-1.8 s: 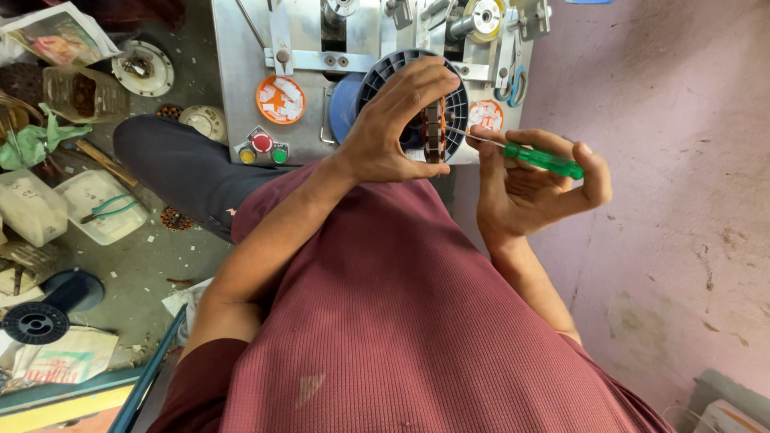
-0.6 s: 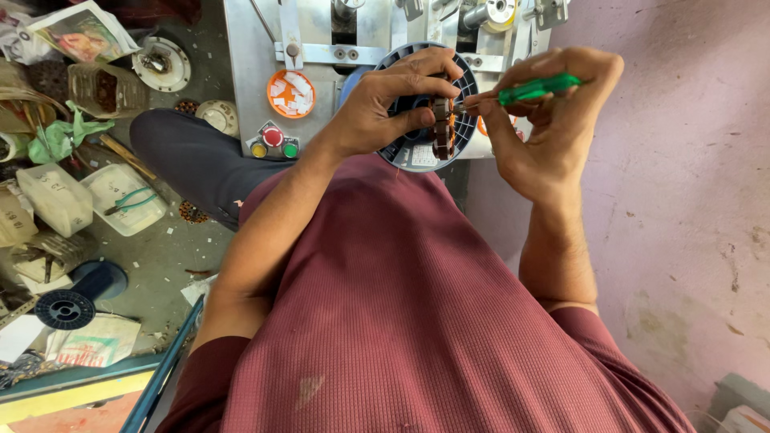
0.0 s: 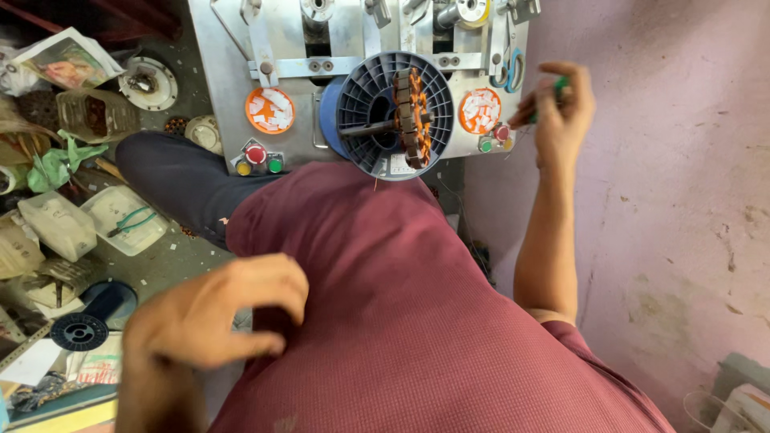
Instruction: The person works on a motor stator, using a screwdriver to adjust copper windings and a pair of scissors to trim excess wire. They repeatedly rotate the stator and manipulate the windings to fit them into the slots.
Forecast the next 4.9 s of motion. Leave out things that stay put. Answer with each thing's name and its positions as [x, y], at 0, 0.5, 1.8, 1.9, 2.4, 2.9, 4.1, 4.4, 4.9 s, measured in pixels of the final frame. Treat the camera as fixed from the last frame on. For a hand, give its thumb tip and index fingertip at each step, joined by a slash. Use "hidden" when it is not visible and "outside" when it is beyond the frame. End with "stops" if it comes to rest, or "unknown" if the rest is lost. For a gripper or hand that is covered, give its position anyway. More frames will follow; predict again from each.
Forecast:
green-handled screwdriver: [547, 99] [484, 117] [435, 168] [428, 168] [440, 151] [459, 106] [449, 150] [457, 134] [463, 105]
small white insulation paper piece: hidden hidden [396, 164] [394, 167] [395, 161] [358, 150] [411, 112] stops
left hand: [270, 352]/[282, 324] [234, 394]/[253, 359] [386, 168]/[386, 159] [383, 167]/[388, 159] [387, 157]/[379, 152] [360, 147]/[355, 143] [400, 128]/[406, 89] [398, 117]/[404, 91] [403, 125]/[410, 84]
right hand: [542, 82]/[541, 64] [473, 119]/[479, 110] [405, 159]/[409, 154] [401, 159]/[405, 156] [412, 153]/[417, 146] [430, 100]/[436, 83] [413, 116]/[419, 117] [420, 115]/[421, 115] [416, 118]/[419, 99]

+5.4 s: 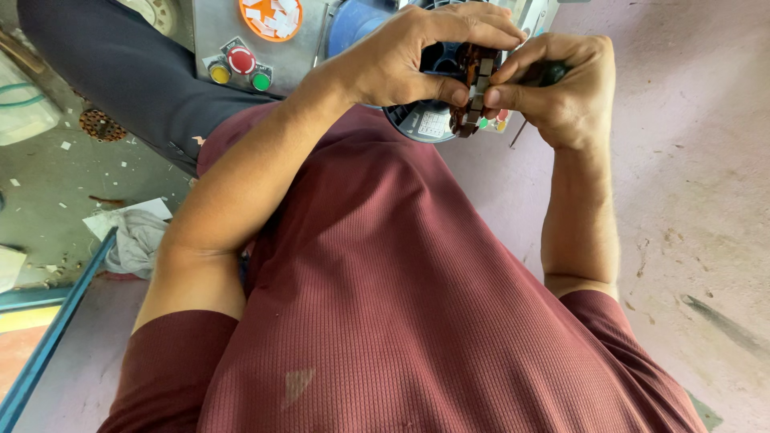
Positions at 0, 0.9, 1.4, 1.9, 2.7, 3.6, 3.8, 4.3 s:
copper-wound motor stator: [476, 84] [471, 78] [477, 76] [473, 75] [472, 80] [494, 81] stops
green-handled screwdriver: [540, 90] [572, 106] [522, 155] [556, 88] [581, 68] [517, 97] [519, 100] [534, 179]
small white insulation paper piece: hidden [503, 82] [503, 82] [503, 82] [503, 82] [483, 79] [483, 90] [470, 137]
left hand: [471, 110]/[510, 48] [469, 143]/[508, 13] [468, 94]/[500, 44] [463, 92]/[490, 49] [466, 88]/[488, 60] [442, 49]/outside [446, 91]/[453, 51] [475, 143]/[480, 134]
right hand: [485, 86]/[506, 81] [566, 101]/[635, 93] [505, 132]/[560, 180] [524, 85]/[599, 86] [542, 56]/[637, 47] [496, 84]/[503, 74] [496, 94]/[511, 85] [491, 137]/[506, 135]

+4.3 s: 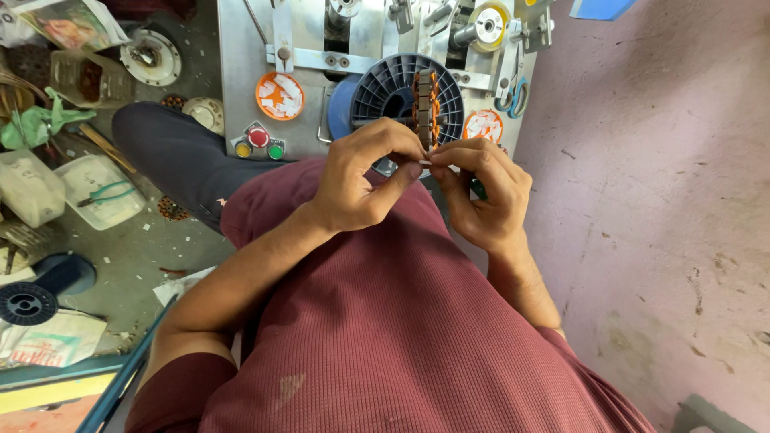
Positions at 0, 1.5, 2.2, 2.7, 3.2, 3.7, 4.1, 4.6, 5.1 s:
green-handled screwdriver: [478, 188] [459, 146] [484, 113] [478, 105] [482, 126] [481, 115] [476, 106] [475, 134] [517, 122]
small white insulation paper piece: [425, 161] [437, 119] [440, 118] [444, 123] [439, 127] [442, 125] [441, 122] [448, 98] hidden
left hand: [419, 164]/[419, 155] [422, 124]/[438, 95] [420, 137]/[436, 91] [418, 141]/[435, 88] [415, 141]/[430, 84] [417, 141]/[432, 84] [416, 143]/[431, 87] [417, 142]/[432, 82] [436, 163]/[434, 88]
right hand: [437, 158]/[442, 154] [435, 123]/[440, 118] [438, 119]/[443, 106] [442, 121]/[447, 110] [433, 132]/[440, 113] [439, 127]/[444, 115] [436, 122]/[444, 107] [451, 108]/[459, 87] [534, 115]/[550, 106]

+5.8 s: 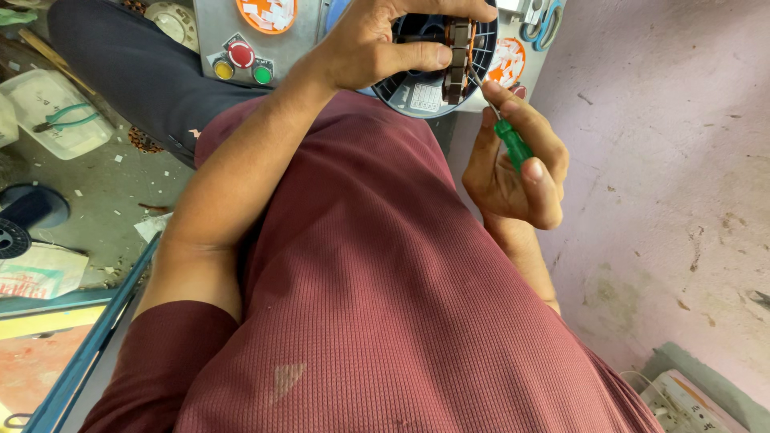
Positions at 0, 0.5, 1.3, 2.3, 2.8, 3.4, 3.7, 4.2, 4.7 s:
copper-wound motor stator: [457, 54] [456, 58] [456, 59] [448, 66] [450, 57] [445, 59] [465, 58] [471, 38] [471, 38]
green-handled screwdriver: [504, 131] [482, 143] [518, 97] [499, 67] [543, 90] [522, 79] [557, 72] [565, 110] [509, 109]
small white insulation paper piece: hidden hidden hidden hidden hidden hidden hidden [526, 58] [503, 57]
left hand: [444, 62]/[477, 23] [456, 64]/[472, 30] [456, 64]/[473, 28] [451, 64]/[477, 27] [454, 20]/outside [473, 14]/outside [484, 35]/outside [512, 62]/[516, 44] [461, 93]/[472, 84]
right hand: [494, 109]/[539, 160] [473, 115]/[495, 180] [491, 73]/[544, 119] [488, 70]/[495, 74] [540, 81]/[540, 65] [521, 75]/[525, 71] [556, 55]/[560, 51] [517, 74]/[541, 57] [478, 90]/[481, 86]

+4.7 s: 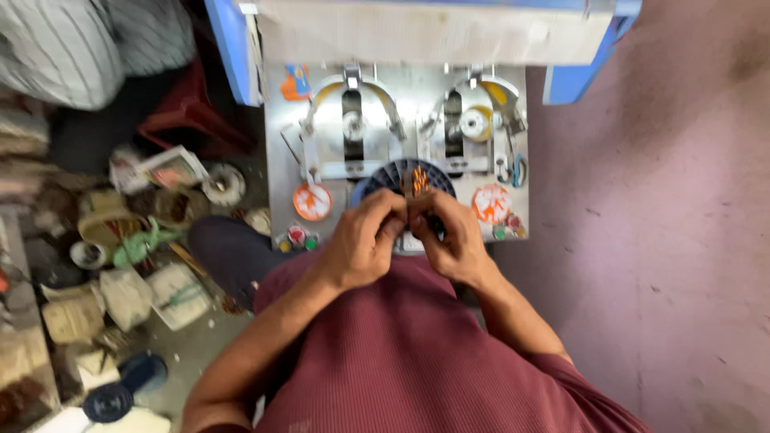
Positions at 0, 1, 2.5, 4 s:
green-handled screwdriver: [437, 226] [445, 226] [447, 188] [453, 235]
left hand: [399, 218]/[402, 212] [389, 208]/[399, 173] [404, 217]/[412, 176] [424, 239]/[425, 182]
right hand: [416, 217]/[414, 214] [416, 206]/[422, 199] [421, 197]/[424, 188] [439, 223]/[476, 238]

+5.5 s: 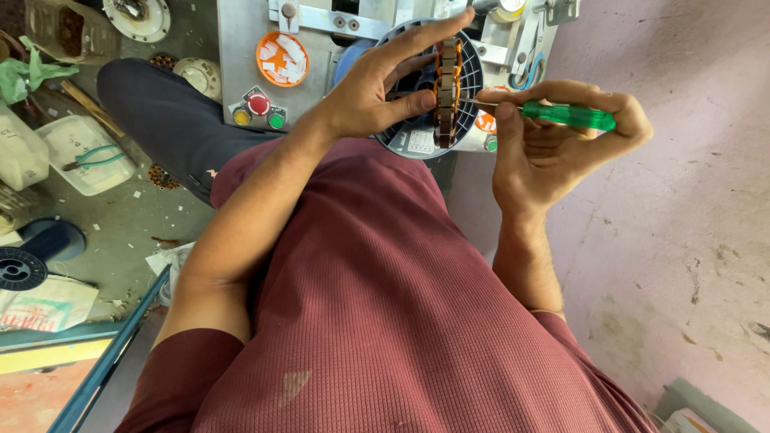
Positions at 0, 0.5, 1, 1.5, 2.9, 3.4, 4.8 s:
copper-wound motor stator: [448, 94] [447, 96] [455, 92] [459, 93] [447, 68] [447, 68] [445, 76]
green-handled screwdriver: [541, 112] [491, 113] [533, 107] [512, 106] [545, 160] [498, 162] [496, 139]
small white insulation paper piece: hidden hidden hidden hidden [502, 131] [445, 140] [458, 90]
left hand: [439, 105]/[450, 26] [441, 113]/[438, 15] [442, 89]/[438, 2] [451, 77]/[455, 18] [493, 140]/[498, 117] [435, 138]/[435, 132] [430, 95]/[447, 37]
right hand: [510, 100]/[585, 102] [480, 106]/[510, 105] [524, 95]/[526, 86] [503, 107]/[509, 101] [512, 139]/[518, 132] [449, 143]/[460, 133] [460, 97]/[473, 92]

